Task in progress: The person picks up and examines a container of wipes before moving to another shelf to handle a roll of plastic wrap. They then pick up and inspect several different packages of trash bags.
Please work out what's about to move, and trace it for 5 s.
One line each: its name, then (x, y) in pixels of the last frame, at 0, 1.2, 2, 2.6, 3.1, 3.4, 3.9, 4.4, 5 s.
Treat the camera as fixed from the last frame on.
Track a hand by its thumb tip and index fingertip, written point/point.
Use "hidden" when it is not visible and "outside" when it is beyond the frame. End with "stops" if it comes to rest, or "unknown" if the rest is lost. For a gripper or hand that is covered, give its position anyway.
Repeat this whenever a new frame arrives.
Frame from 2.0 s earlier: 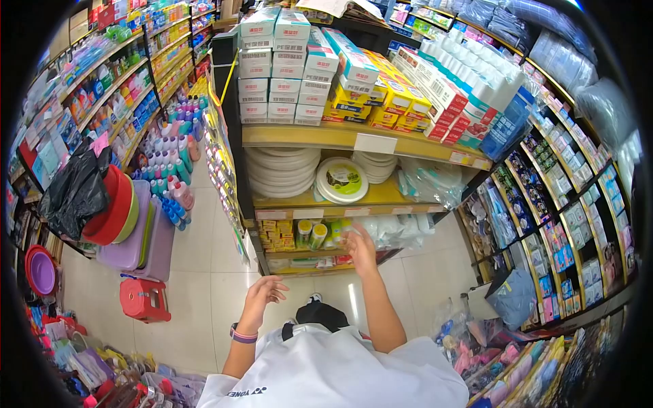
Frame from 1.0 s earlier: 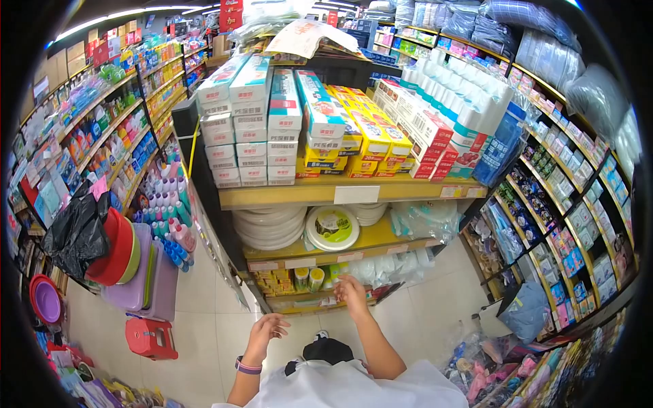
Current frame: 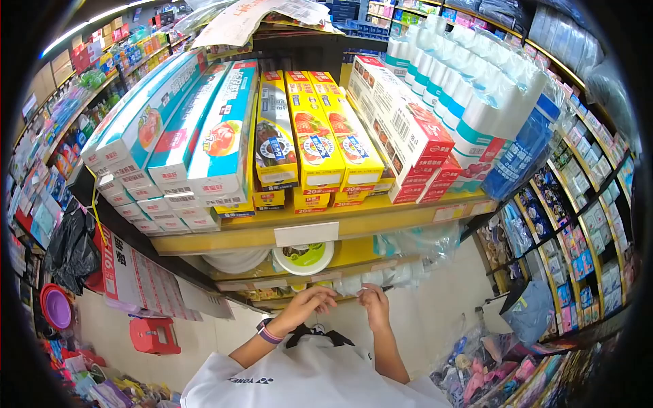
left hand: (322, 296)/(333, 295) (265, 317)/(274, 313) (157, 404)/(161, 398) outside unknown
right hand: (368, 293)/(364, 286) (321, 296)/(315, 293) (184, 368)/(180, 367) unknown

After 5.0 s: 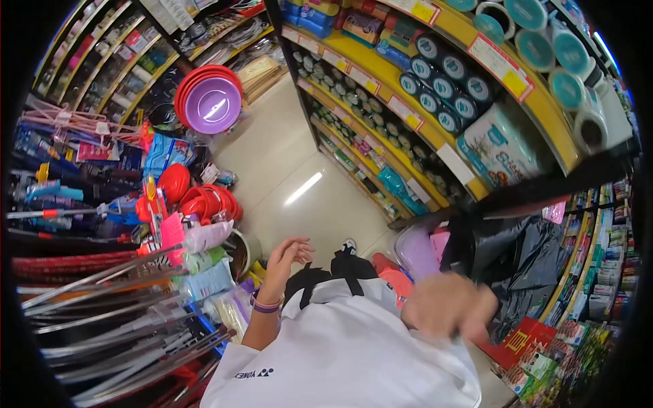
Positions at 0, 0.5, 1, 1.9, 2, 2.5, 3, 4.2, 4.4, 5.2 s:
black trash bag roll with white label: hidden hidden hidden hidden hidden (364, 135) (344, 132) (368, 156) (374, 166) (364, 173)
left hand: (296, 245)/(307, 242) (327, 156)/(336, 158) (321, 99)/(330, 103) (339, 95)/(345, 95) (340, 96)/(346, 96) (342, 101)/(347, 103) (335, 88)/(342, 94) (359, 94)/(364, 100) (362, 105)/(367, 111) (344, 115)/(347, 117)
right hand: (473, 347)/(460, 344) (372, 187)/(368, 191) (351, 138)/(351, 130) (373, 101)/(390, 107) (370, 106)/(381, 117) (355, 149)/(355, 156) (337, 170)/(348, 172) (373, 211)/(389, 203) (382, 223)/(397, 215) (384, 224)/(392, 216)

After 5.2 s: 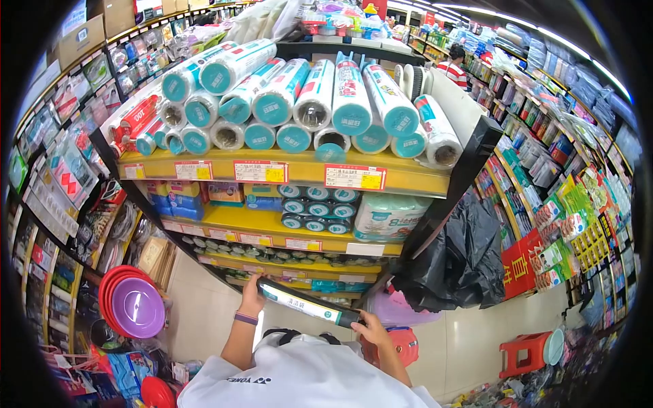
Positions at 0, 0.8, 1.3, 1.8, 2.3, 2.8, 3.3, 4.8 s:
black trash bag roll with white label: (307, 305) (296, 306) (309, 304) (312, 277) hidden hidden hidden hidden
left hand: (258, 273)/(261, 272) (247, 280)/(251, 280) (258, 279)/(266, 279) (235, 276)/(247, 278) (210, 280)/(217, 279) (210, 274)/(216, 275) (227, 267)/(230, 268) (256, 354)/(264, 353)
right hand: (352, 325)/(352, 315) (341, 322)/(341, 314) (358, 317)/(353, 320) (330, 295)/(322, 297) (269, 253)/(273, 264) (276, 276)/(276, 278) (313, 378)/(319, 373) outside

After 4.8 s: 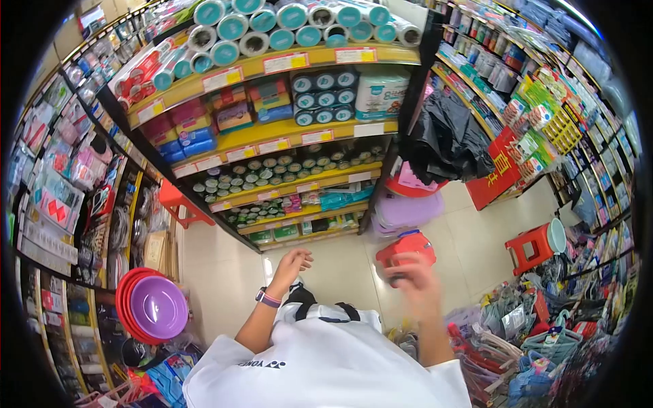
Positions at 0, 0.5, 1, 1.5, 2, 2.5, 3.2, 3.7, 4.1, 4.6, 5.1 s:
left hand: (303, 255)/(309, 254) (279, 241)/(287, 240) unknown

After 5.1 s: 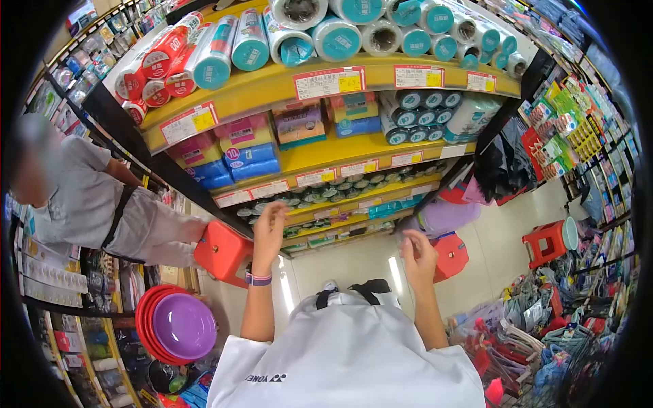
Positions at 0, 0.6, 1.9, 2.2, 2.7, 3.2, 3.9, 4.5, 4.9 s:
pink, yellow and blue trash bag pack: (247, 146) (248, 146) (410, 280) (423, 307) (426, 320) (414, 315) (434, 293) (434, 279) (414, 282)
left hand: (282, 213)/(285, 207) (256, 198)/(242, 179) (382, 260)/(387, 254) (408, 285)/(409, 278) (414, 312)/(411, 299) (401, 325)/(403, 319) (422, 332)/(419, 316) (428, 320)/(422, 307) (405, 313)/(406, 305)
right hand: (408, 240)/(407, 233) (268, 162)/(281, 135) (431, 304)/(429, 292) (445, 317)/(439, 304) (447, 312)/(437, 308) (435, 317)/(428, 305) (446, 315)/(441, 301) (453, 316)/(453, 291) (439, 312)/(436, 289)

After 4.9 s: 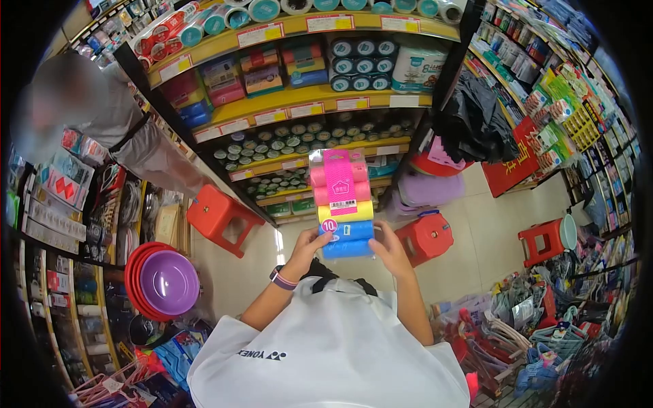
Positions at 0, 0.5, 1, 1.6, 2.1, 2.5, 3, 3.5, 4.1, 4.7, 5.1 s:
pink, yellow and blue trash bag pack: (343, 204) (321, 191) (279, 168) (255, 155) (231, 145) (231, 134) (223, 91) stops
left hand: (329, 232)/(337, 231) (305, 209)/(315, 205) (262, 167)/(274, 170) (241, 156)/(251, 157) (211, 136)/(225, 139) (205, 134)/(216, 129) (221, 137)/(213, 120) (214, 136)/(203, 119) (220, 129)/(212, 114) stops
right hand: (369, 240)/(371, 219) (346, 197)/(342, 198) (296, 151)/(295, 150) (270, 132)/(272, 135) (256, 164)/(260, 151) (250, 160)/(255, 147) (234, 97)/(246, 83) (232, 101)/(242, 82) stops

